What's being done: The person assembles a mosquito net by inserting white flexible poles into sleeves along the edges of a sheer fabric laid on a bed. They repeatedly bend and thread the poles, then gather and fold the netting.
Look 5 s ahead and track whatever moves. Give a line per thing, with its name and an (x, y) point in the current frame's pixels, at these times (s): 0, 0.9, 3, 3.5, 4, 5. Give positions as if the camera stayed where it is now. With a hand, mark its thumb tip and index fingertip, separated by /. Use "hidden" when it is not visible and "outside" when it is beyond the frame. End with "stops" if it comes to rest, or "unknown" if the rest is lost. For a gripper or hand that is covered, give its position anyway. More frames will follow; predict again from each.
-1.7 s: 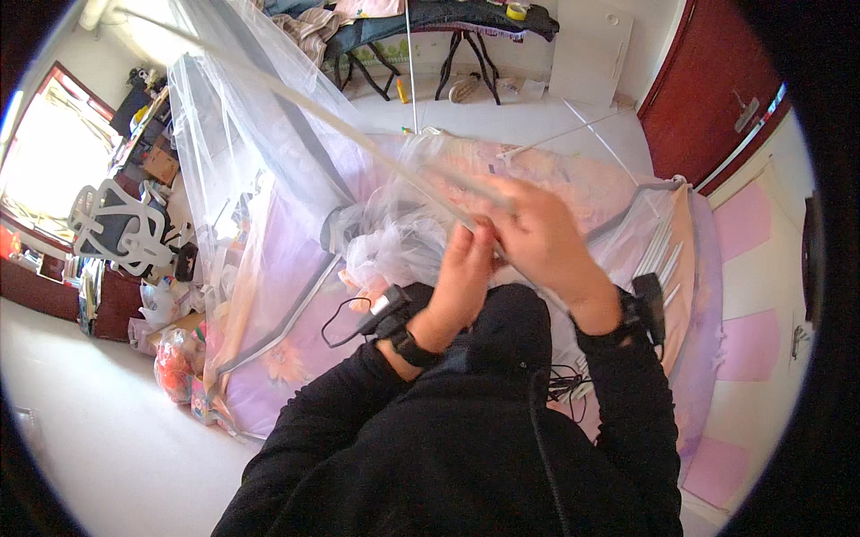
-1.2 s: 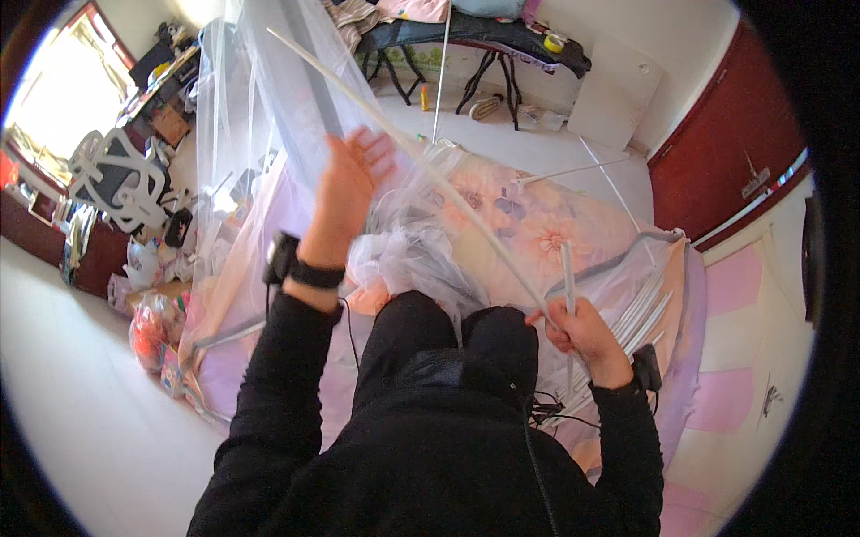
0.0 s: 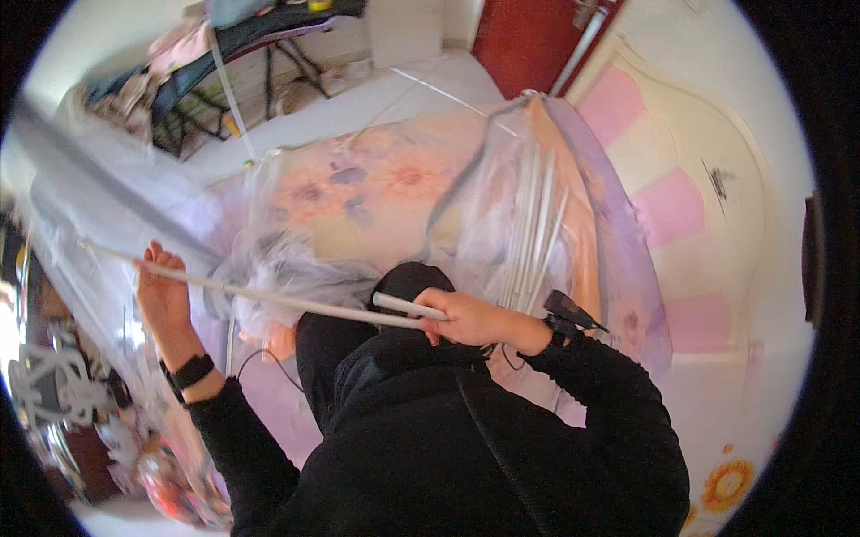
long white pole: (269, 297) (422, 207) hidden hidden hidden hidden
short white pole segment: (430, 311) (403, 175) hidden hidden hidden hidden
long white pole: (390, 103) (390, 103) (390, 103) (403, 103) (457, 120) (388, 168)
left hand: (142, 260)/(151, 239) (449, 251)/(448, 239) (347, 243)/(300, 233) (348, 241)/(302, 230) (342, 232)/(321, 220) (231, 84)/(277, 75)
right hand: (420, 323)/(428, 323) (419, 203)/(422, 196) (416, 124)/(421, 121) (412, 124)/(410, 131) (517, 224)/(523, 235) (531, 370)/(538, 374)

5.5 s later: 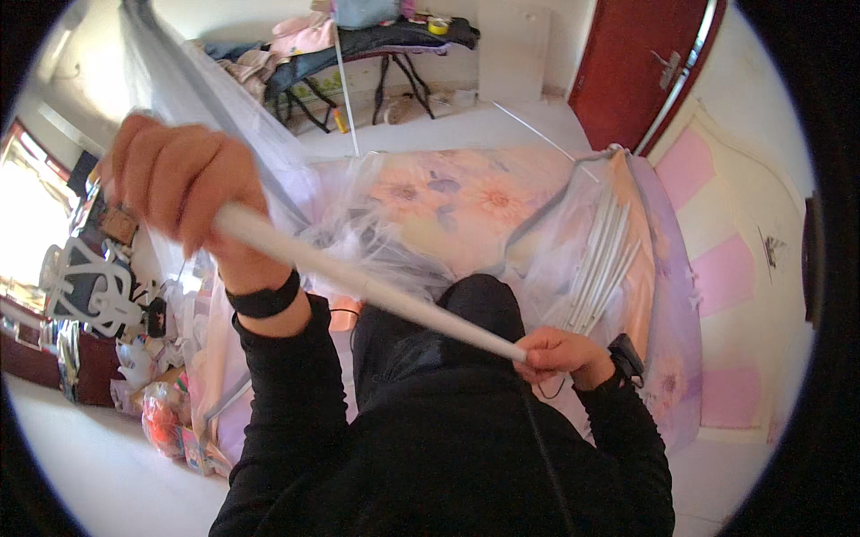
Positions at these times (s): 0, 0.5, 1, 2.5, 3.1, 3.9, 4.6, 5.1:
long white pole: (316, 262) (264, 234) (334, 221) (274, 179) (261, 157) (362, 61) (496, 141) (516, 211)
short white pole segment: hidden hidden hidden hidden (537, 312) (560, 314) hidden hidden
left hand: (109, 158)/(119, 200) (106, 188)/(150, 205) (212, 175)/(218, 165) (220, 175)/(248, 142) (220, 158)/(247, 129) (321, 159)/(330, 179) (383, 257)/(371, 271) (352, 282)/(331, 293)
right hand: (533, 358)/(531, 375) (488, 320)/(502, 317) (514, 300)/(518, 293) (529, 305)/(527, 301) (553, 307)/(546, 318) (566, 299)/(562, 305) (562, 207)/(555, 204) (658, 137)/(645, 156)

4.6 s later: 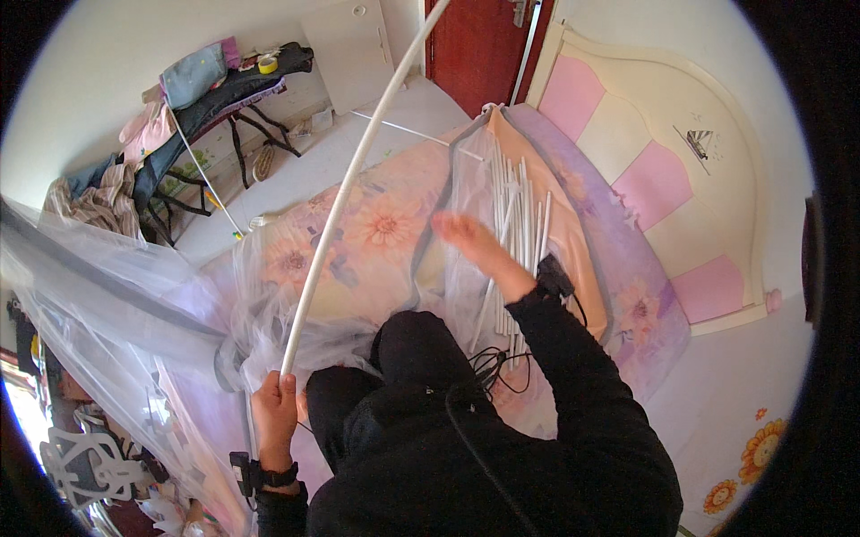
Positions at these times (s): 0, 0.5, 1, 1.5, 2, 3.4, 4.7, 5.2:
long white pole: (343, 195) (384, 292) (421, 283) (456, 252) (298, 393) hidden (449, 369) (450, 380)
white pole segment: hidden hidden hidden hidden (553, 220) (502, 242) hidden hidden
left hand: (288, 375)/(286, 390) (275, 410)/(264, 424) (292, 418)/(282, 422) (308, 427)/(305, 418) (292, 404)/(293, 390) (377, 354)/(375, 346) (384, 429)/(359, 429) (380, 439)/(354, 440)
right hand: (446, 227)/(438, 223) (529, 107)/(519, 140) (567, 109)/(558, 144) (563, 126)/(548, 125) (569, 137)/(550, 140) (485, 287)/(494, 287) (559, 255)/(556, 262) (552, 272)/(554, 274)

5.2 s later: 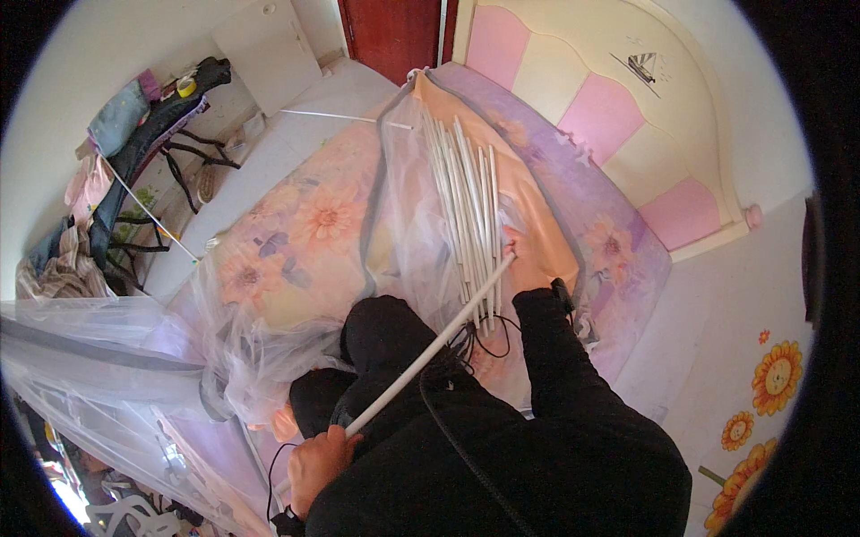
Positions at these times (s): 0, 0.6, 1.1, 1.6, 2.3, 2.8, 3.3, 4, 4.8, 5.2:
long white pole: (414, 368) (392, 355) (420, 193) (483, 195) hidden hidden hidden hidden hidden hidden
long white pole: (347, 117) (347, 117) (347, 117) (347, 117) (347, 117) (363, 119) (329, 138) (293, 145) (253, 215) (275, 235)
left hand: (358, 442)/(333, 447) (330, 420)/(317, 423) (372, 327)/(368, 295) (309, 330)/(291, 315) (304, 298)/(294, 310) (300, 290)/(267, 317) (307, 295)/(291, 317) (294, 226)/(303, 225) (302, 463)/(304, 471) (300, 501)/(300, 504)
right hand: (506, 228)/(508, 230) (557, 210)/(555, 208) (401, 221)/(400, 228) (488, 246)/(494, 226) (408, 162)/(412, 161) (430, 141)/(443, 124) (385, 167)/(393, 172) (340, 278)/(330, 289) (199, 256)/(195, 257) (239, 80)/(221, 93)

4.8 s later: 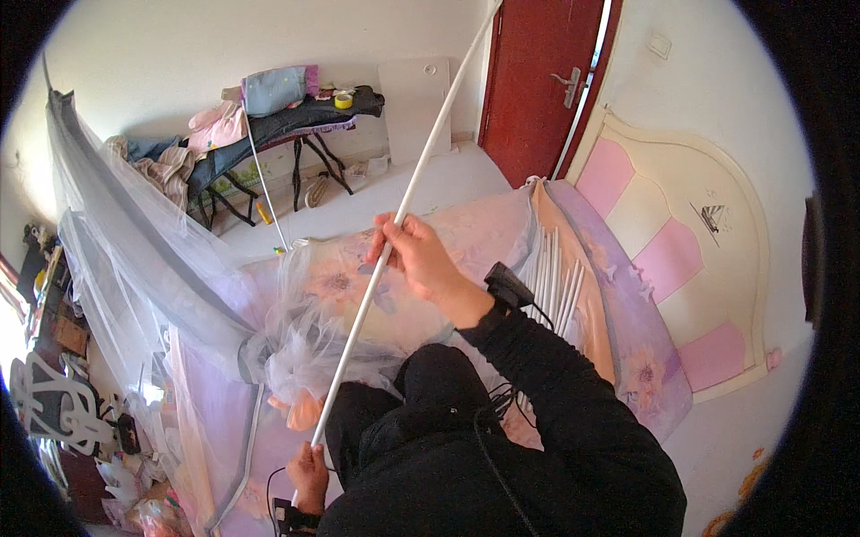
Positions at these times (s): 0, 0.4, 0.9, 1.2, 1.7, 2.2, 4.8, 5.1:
long white pole: (395, 228) (406, 251) (460, 280) (464, 291) (462, 295) (425, 304) (440, 285) (459, 295)
short white pole segment: hidden hidden hidden hidden hidden hidden (287, 389) (308, 406)
left hand: (318, 448)/(315, 457) (277, 487)/(275, 489) (299, 496)/(285, 492) (300, 505)/(292, 503) (266, 464)/(268, 471) (327, 448)/(298, 426) (329, 368)/(324, 366) (352, 395)/(333, 406)
right hand: (388, 223)/(376, 223) (477, 129)/(460, 130) (583, 93)/(575, 107) (584, 96)/(581, 105) (574, 127)/(568, 125) (627, 114)/(611, 119) (570, 166)/(554, 176) (573, 158)/(560, 176)

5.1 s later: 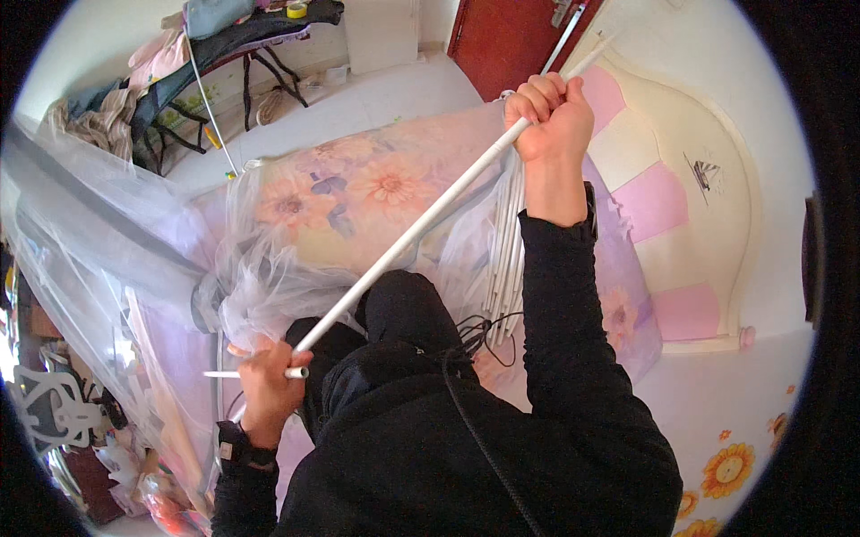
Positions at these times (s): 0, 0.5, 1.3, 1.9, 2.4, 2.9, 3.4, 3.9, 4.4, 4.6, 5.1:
long white pole: (423, 222) (446, 217) (350, 268) (334, 240) (311, 240) hidden hidden hidden hidden hidden hidden
short white pole segment: (258, 373) (290, 377) (236, 365) (255, 317) (340, 285) hidden hidden hidden hidden hidden hidden
white pole segment: hidden hidden (574, 133) (397, 237) (367, 250) hidden hidden hidden hidden hidden hidden
sheer mosquito net with gray trim: (175, 268) (175, 268) (175, 268) (175, 268) (175, 268) (175, 268) (175, 268) (175, 268) (140, 263) (130, 243) (144, 271)
left hand: (304, 354)/(285, 369) (318, 360)/(304, 369) (284, 351)/(275, 341) (257, 292)/(268, 261) (273, 237)/(287, 222) (317, 289)/(327, 289) (270, 313)/(275, 315) (147, 227)/(130, 261) (191, 267)/(200, 274) (193, 260)/(202, 264) (175, 296)/(186, 304)
right hand: (579, 76)/(563, 95) (575, 85)/(556, 86) (583, 112)/(567, 109) (429, 277)/(445, 275) (401, 302)/(404, 291) (527, 280)/(536, 273) (517, 261)/(525, 243) (456, 239)/(451, 221) (360, 181)/(361, 181) (270, 142)/(274, 146) (488, 210)/(495, 200)

